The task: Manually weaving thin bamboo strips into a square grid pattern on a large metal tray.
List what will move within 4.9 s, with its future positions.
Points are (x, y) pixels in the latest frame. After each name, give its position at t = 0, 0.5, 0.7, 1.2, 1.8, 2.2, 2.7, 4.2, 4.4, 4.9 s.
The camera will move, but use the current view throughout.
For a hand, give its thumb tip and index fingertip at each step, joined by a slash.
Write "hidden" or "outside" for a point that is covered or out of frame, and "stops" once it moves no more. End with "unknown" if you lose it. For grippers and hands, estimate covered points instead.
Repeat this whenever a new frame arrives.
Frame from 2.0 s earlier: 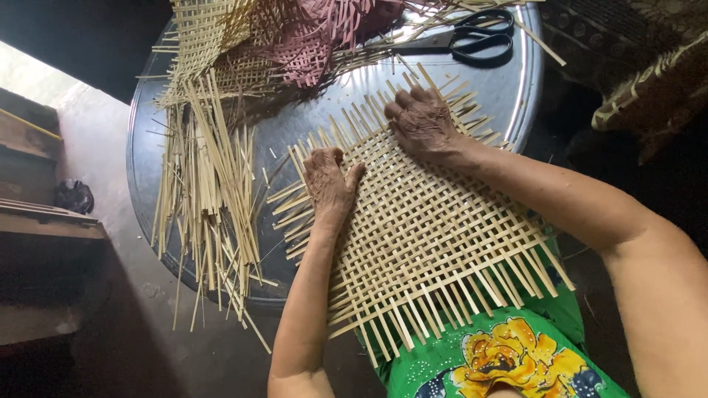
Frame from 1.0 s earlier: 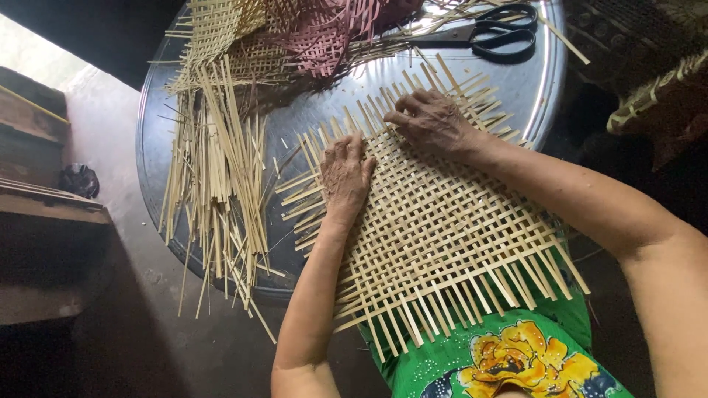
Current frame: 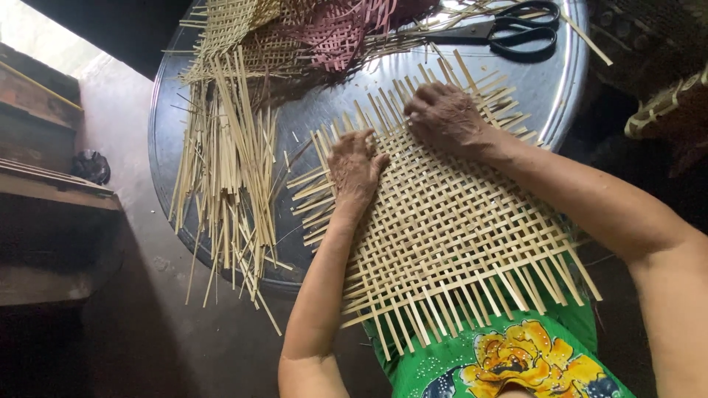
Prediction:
left hand: (382, 152)/(370, 137) (346, 165)/(350, 152) (345, 168)/(349, 152) (354, 161)/(364, 146) (355, 161)/(367, 146) (304, 154)/(304, 135) (314, 161)/(327, 157) (334, 158)/(329, 159) (321, 153)/(322, 151) (324, 158)/(320, 152)
right hand: (417, 113)/(416, 108) (438, 89)/(443, 91) (440, 90)/(441, 89) (412, 127)/(402, 118) (418, 131)/(401, 124) (414, 127)/(394, 123) (413, 129)/(392, 125) (373, 157)/(366, 141) (372, 158)/(366, 141) (373, 153)/(369, 149)

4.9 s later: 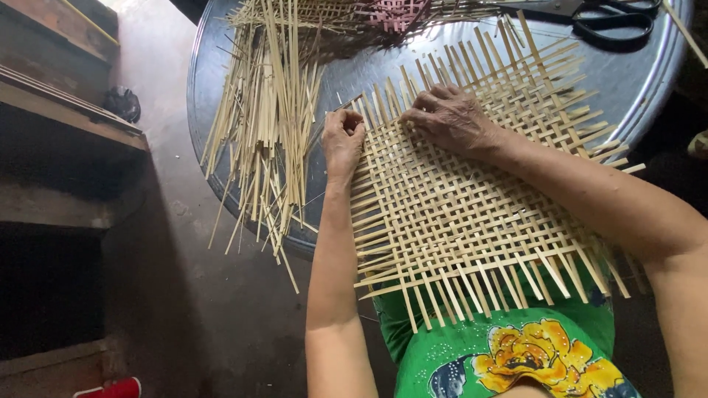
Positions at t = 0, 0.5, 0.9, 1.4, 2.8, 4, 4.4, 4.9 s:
single thin bamboo strip: hidden hidden hidden hidden (273, 113) (418, 88) (457, 78) (462, 30)
left hand: (362, 126)/(359, 119) (361, 127)/(361, 122) (358, 124)/(359, 117) (292, 111)/(298, 99) (290, 153)/(287, 151) (370, 166)/(370, 166) (389, 152)/(394, 151) (360, 86)/(360, 81)
right hand: (415, 125)/(414, 119) (416, 126)/(414, 120) (418, 126)/(414, 120) (410, 127)/(405, 115) (391, 129)/(381, 117) (424, 60)/(413, 64) outside/(494, 14) outside/(490, 0)

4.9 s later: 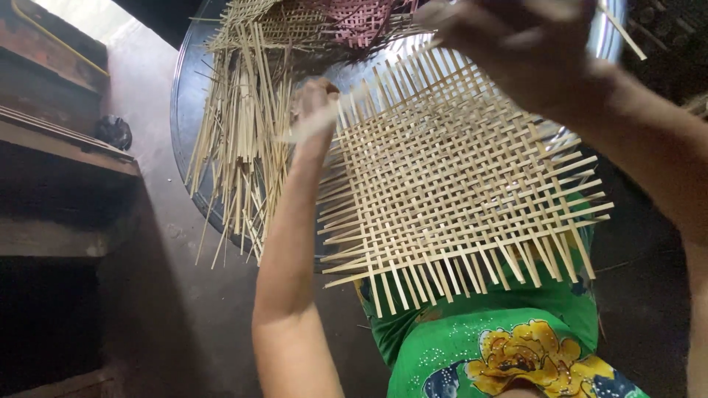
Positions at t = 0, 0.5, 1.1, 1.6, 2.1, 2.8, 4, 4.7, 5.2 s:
single thin bamboo strip: (404, 53) (407, 95) (443, 84) (448, 78) (445, 77) (440, 79) (435, 87) stops
left hand: (333, 96)/(333, 91) (327, 113)/(321, 94) (325, 108)/(327, 98) (323, 109)/(329, 93) (346, 94)/(357, 99) (352, 104)/(360, 97) (376, 104)/(373, 106) (345, 90)/(347, 93) (338, 92)/(345, 93)
right hand: (418, 15)/(425, 26) (366, 85)/(359, 93) (373, 102)/(365, 104) (374, 109)/(372, 112) (377, 108)/(373, 100) (369, 106)/(364, 101) (363, 107)/(365, 101) (347, 84)/(351, 94) (344, 93)/(346, 86)

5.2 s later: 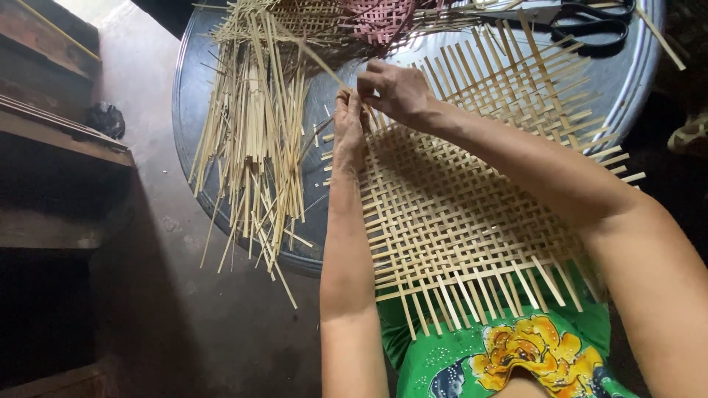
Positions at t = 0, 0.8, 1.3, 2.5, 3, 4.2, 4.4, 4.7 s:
left hand: (355, 91)/(362, 92) (374, 112)/(368, 93) (381, 96)/(377, 87) (385, 93)/(386, 100) (390, 89)/(387, 100) (391, 114)/(394, 109) (410, 110)/(414, 101) (422, 111)/(417, 101)
right hand: (361, 92)/(364, 85) (389, 118)/(392, 111) (400, 113)/(404, 117) (391, 110)/(405, 105) (394, 91)/(402, 94) (406, 118)/(402, 107) (427, 108)/(427, 105) (434, 112)/(432, 113)

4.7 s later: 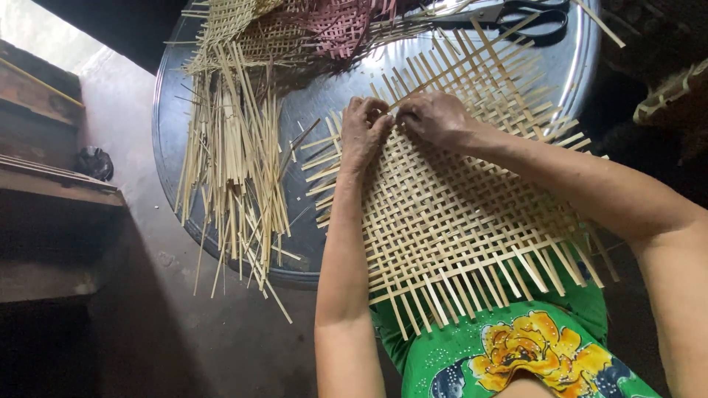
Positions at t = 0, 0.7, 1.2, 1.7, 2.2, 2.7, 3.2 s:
single thin bamboo strip: (425, 85) (427, 99) (426, 94) (423, 96) (419, 95) (421, 97) (428, 88)
left hand: (392, 118)/(386, 109) (375, 102)/(375, 106) (373, 103)/(373, 107) (367, 100)/(362, 101) (378, 111)/(371, 103) (378, 113)/(375, 104) (405, 108)/(402, 106)
right hand: (404, 118)/(402, 119) (384, 110)/(395, 109) (382, 96)/(384, 100) (369, 100)/(375, 98) (396, 107)/(395, 107) (394, 124)/(391, 110) (423, 111)/(420, 112)

